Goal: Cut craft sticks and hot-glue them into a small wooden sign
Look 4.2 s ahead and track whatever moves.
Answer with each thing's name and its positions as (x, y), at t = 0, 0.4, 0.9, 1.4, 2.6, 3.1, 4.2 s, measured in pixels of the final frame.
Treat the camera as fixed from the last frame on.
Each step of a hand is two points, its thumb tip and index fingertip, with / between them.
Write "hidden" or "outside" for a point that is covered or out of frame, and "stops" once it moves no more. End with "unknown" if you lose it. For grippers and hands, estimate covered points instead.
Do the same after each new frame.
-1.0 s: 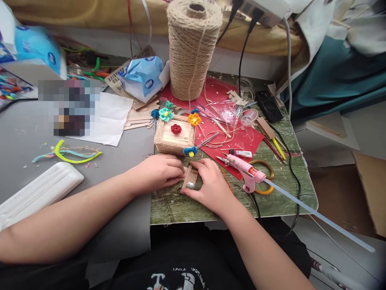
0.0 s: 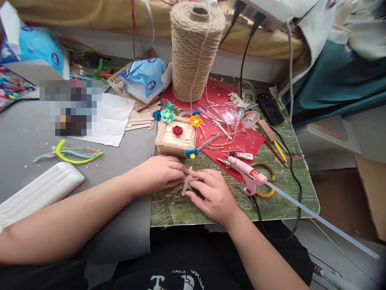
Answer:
left hand: (184, 182)/(185, 181) (184, 182)/(185, 182) (185, 180)/(183, 179) (184, 179)/(182, 177) (180, 172)/(181, 172) (182, 187)/(185, 185) (181, 183)/(172, 184)
right hand: (189, 193)/(187, 186) (189, 193)/(186, 188) (188, 190)/(189, 170) (188, 189)/(186, 179) (189, 190)/(187, 178) (194, 189)/(187, 181) (192, 189)/(185, 182)

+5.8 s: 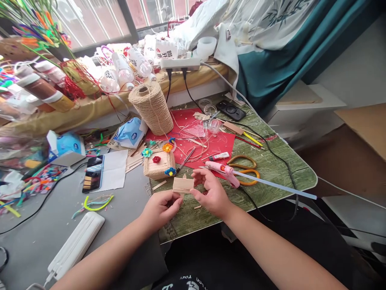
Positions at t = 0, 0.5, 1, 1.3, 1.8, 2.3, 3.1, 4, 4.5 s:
small wooden craft-stick sign: (183, 186) (185, 186) (184, 188) (182, 190) (183, 190) (182, 193) (181, 194) (183, 193) (185, 193)
left hand: (181, 200)/(178, 208) (183, 196)/(184, 195) (182, 190)/(181, 197) (181, 191)/(180, 197) (183, 195)/(181, 195) (183, 194)/(184, 197) (183, 197)/(183, 199) (176, 198)/(180, 198) (183, 209)/(183, 198)
right hand: (192, 191)/(194, 174) (189, 191)/(191, 193) (186, 191)/(187, 194) (186, 198)/(187, 177) (185, 197)/(182, 178) (184, 200)/(180, 181) (185, 199)/(185, 177) (193, 189)/(191, 180) (194, 187)/(191, 182)

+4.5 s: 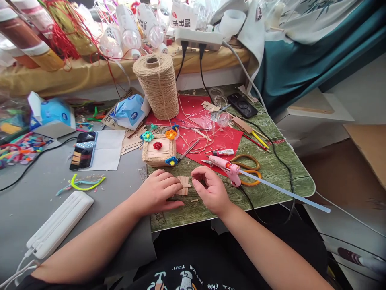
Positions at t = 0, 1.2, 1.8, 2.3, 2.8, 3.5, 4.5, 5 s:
left hand: (180, 201)/(181, 190) (179, 193)/(181, 179) (178, 193)/(182, 183) (178, 192)/(182, 183) (178, 193)/(182, 181) (177, 192)/(183, 184) (176, 189)/(175, 183) (180, 194)/(181, 181)
right hand: (195, 181)/(193, 175) (183, 190)/(179, 190) (184, 193)/(180, 192) (185, 194)/(178, 188) (193, 201)/(184, 192) (189, 196)/(182, 190) (192, 196)/(191, 197) (187, 197)/(185, 186)

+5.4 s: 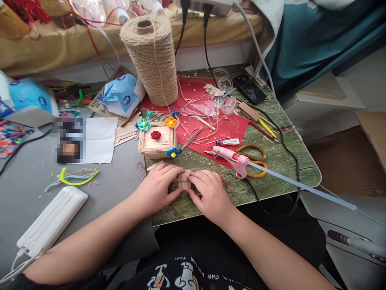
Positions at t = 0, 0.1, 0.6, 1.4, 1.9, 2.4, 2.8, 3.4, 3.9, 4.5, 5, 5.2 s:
pink hot glue gun: (233, 159) (233, 159) (233, 159) (227, 156) (216, 178) (204, 180) (205, 181) (205, 179) (207, 178) stops
left hand: (183, 187)/(185, 174) (183, 187)/(185, 175) (178, 184)/(183, 174) (178, 191)/(190, 187) (179, 204)/(188, 202) (178, 201)/(185, 198) (179, 200)/(183, 198) stops
right hand: (190, 188)/(185, 178) (190, 188)/(185, 177) (209, 199)/(202, 190) (226, 163)/(228, 159) (211, 184)/(209, 182) (203, 185)/(208, 188) (202, 185)/(209, 188) (200, 181)/(208, 187) (202, 181)/(211, 186) (201, 180)/(210, 184) stops

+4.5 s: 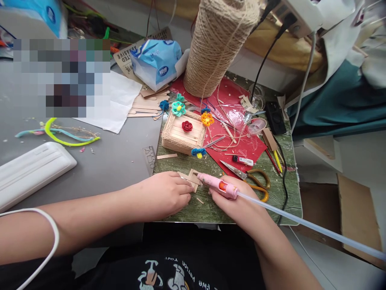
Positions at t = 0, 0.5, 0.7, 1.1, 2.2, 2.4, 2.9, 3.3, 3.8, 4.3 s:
pink hot glue gun: (219, 186) (220, 187) (219, 186) (219, 187) (218, 200) (216, 200) (215, 200) (216, 200) (217, 201) (219, 201)
right hand: (214, 189)/(223, 198) (214, 189)/(227, 196) (214, 188)/(226, 196) (213, 189)/(225, 197) (212, 202)/(216, 208) (212, 202)/(217, 208) (211, 203)/(216, 209) (213, 204)/(218, 210) (215, 205)/(219, 211) (215, 204)/(222, 211)

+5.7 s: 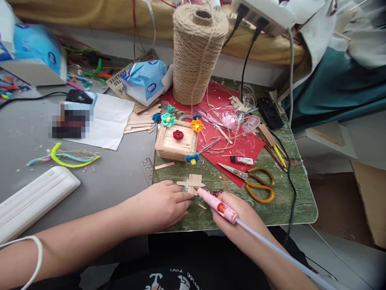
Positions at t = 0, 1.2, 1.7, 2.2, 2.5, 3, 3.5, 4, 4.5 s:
pink hot glue gun: (218, 206) (221, 210) (220, 211) (221, 210) (222, 210) (221, 210) (230, 210) (226, 198) (225, 196)
left hand: (189, 211)/(189, 206) (189, 211)/(188, 207) (188, 211)/(188, 207) (189, 211)/(189, 207) (188, 211)/(189, 207) (189, 210)/(190, 207) (188, 208)/(189, 207) (180, 198)/(186, 198) (184, 198)/(181, 198)
right hand: (217, 210)/(223, 216) (217, 211)/(223, 219) (215, 212)/(221, 220) (216, 212)/(222, 221) (217, 212)/(225, 221) (216, 212)/(222, 221) (219, 212)/(221, 213) (219, 204)/(217, 201) (216, 203)/(216, 203)

